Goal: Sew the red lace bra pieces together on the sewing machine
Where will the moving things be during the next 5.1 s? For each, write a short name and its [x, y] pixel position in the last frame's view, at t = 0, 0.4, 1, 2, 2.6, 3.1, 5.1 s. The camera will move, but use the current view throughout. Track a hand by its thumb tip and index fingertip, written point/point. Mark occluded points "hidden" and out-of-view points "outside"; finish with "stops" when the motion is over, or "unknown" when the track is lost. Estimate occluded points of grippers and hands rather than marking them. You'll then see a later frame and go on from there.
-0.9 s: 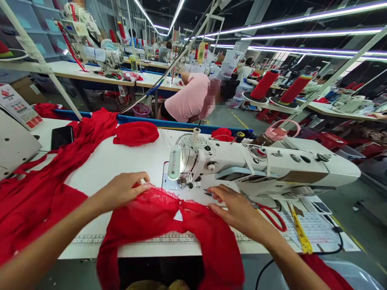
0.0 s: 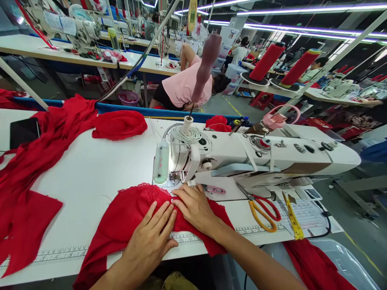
red lace bra: [166, 209] [166, 208] [168, 212] [169, 213] [169, 213] [168, 214] [55, 196]
left hand: [177, 238]/[179, 213] [175, 233]/[180, 212] [164, 213]/[168, 202] [164, 215]/[169, 202] [165, 216]/[167, 199] [167, 199]/[167, 200] [64, 172]/[81, 165]
right hand: [177, 196]/[173, 195] [176, 192]/[174, 197] [176, 213]/[175, 207] [176, 221]/[175, 207] [180, 217]/[176, 205] [187, 204]/[187, 207] [99, 167]/[91, 167]

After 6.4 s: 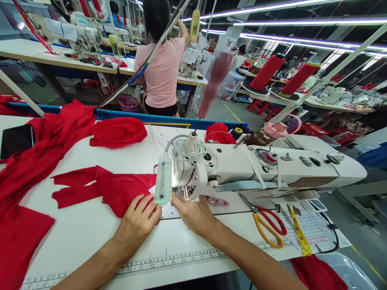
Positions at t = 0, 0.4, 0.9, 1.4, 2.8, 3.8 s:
red lace bra: [121, 189] [123, 189] [128, 184] [130, 182] [128, 185] [130, 181]
left hand: [151, 207]/[161, 205] [154, 207]/[163, 205] [159, 204]/[173, 199] [163, 199]/[171, 195] [157, 204]/[169, 204] [166, 198]/[172, 198]
right hand: [183, 201]/[171, 195] [185, 201]/[180, 203] [184, 204]/[173, 195] [184, 204]/[173, 193] [183, 196]/[182, 202] [185, 201]/[186, 210]

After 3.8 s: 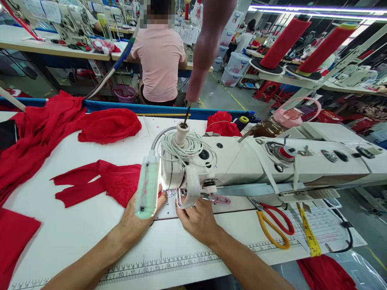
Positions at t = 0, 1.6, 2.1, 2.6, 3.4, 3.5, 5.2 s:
red lace bra: [119, 180] hidden [116, 176] [99, 190] [156, 242] [161, 235] [160, 230]
right hand: [181, 200]/[182, 210] [194, 193]/[184, 190] [190, 196]/[184, 201] [167, 220]/[163, 222] [192, 226]/[179, 218] [174, 238]/[165, 228] [187, 246]/[176, 233]

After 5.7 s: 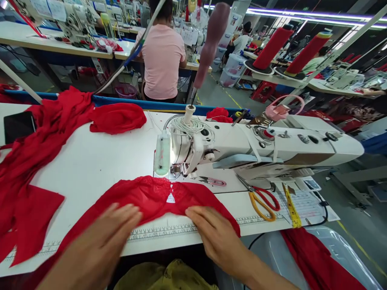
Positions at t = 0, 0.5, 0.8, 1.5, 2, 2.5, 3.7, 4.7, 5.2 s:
red lace bra: [168, 200] [176, 202] [172, 203] [171, 200] [172, 200] [172, 199] [172, 196] [171, 195] [169, 203]
right hand: [198, 221]/[182, 211] [220, 195]/[209, 185] [177, 199]/[173, 196] [179, 198]/[171, 190] [180, 200]/[172, 193] [181, 193]/[172, 189] [174, 198]/[175, 182] [174, 197]/[175, 181] [173, 188]/[173, 190]

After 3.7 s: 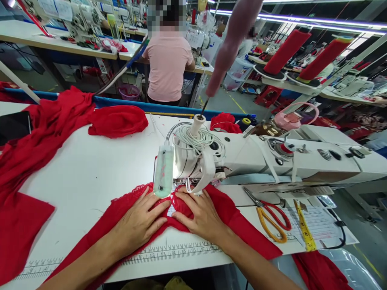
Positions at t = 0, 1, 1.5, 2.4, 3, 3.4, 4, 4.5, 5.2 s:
red lace bra: [172, 210] [172, 209] [169, 219] [166, 220] [168, 218] [167, 225] [166, 223] stops
left hand: [165, 217]/[171, 202] [165, 217]/[174, 204] [168, 232]/[173, 215] [166, 240]/[179, 226] [164, 236]/[181, 228] [174, 248]/[183, 231] [162, 229]/[162, 202] [163, 234]/[162, 201] [162, 234]/[163, 202]
right hand: [174, 212]/[176, 194] [175, 212]/[176, 193] [174, 201]/[174, 203] [171, 202]/[172, 205] [172, 195]/[172, 202] [189, 202]/[173, 199] [171, 233]/[172, 200] [170, 239]/[173, 196] [171, 239]/[172, 198]

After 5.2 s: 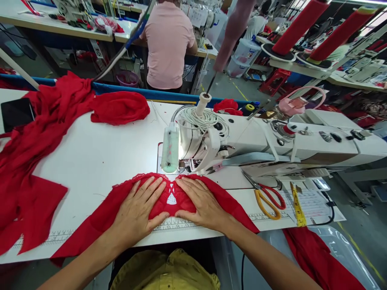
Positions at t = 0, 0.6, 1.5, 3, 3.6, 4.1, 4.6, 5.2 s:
pink thread snips: [213, 168] [213, 168] [213, 168] [196, 208] [190, 198] [237, 171] stops
left hand: [167, 211]/[167, 183] [166, 211]/[167, 185] [166, 210]/[167, 185] [172, 198]/[174, 205] [170, 197]/[173, 204] [164, 206]/[167, 196] [162, 200]/[171, 194] [157, 201]/[172, 192]
right hand: [175, 215]/[175, 180] [175, 202]/[176, 209] [189, 210]/[195, 220] [200, 204]/[198, 206] [191, 195]/[195, 200] [183, 203]/[180, 205] [175, 198]/[172, 196] [175, 182]/[177, 188]

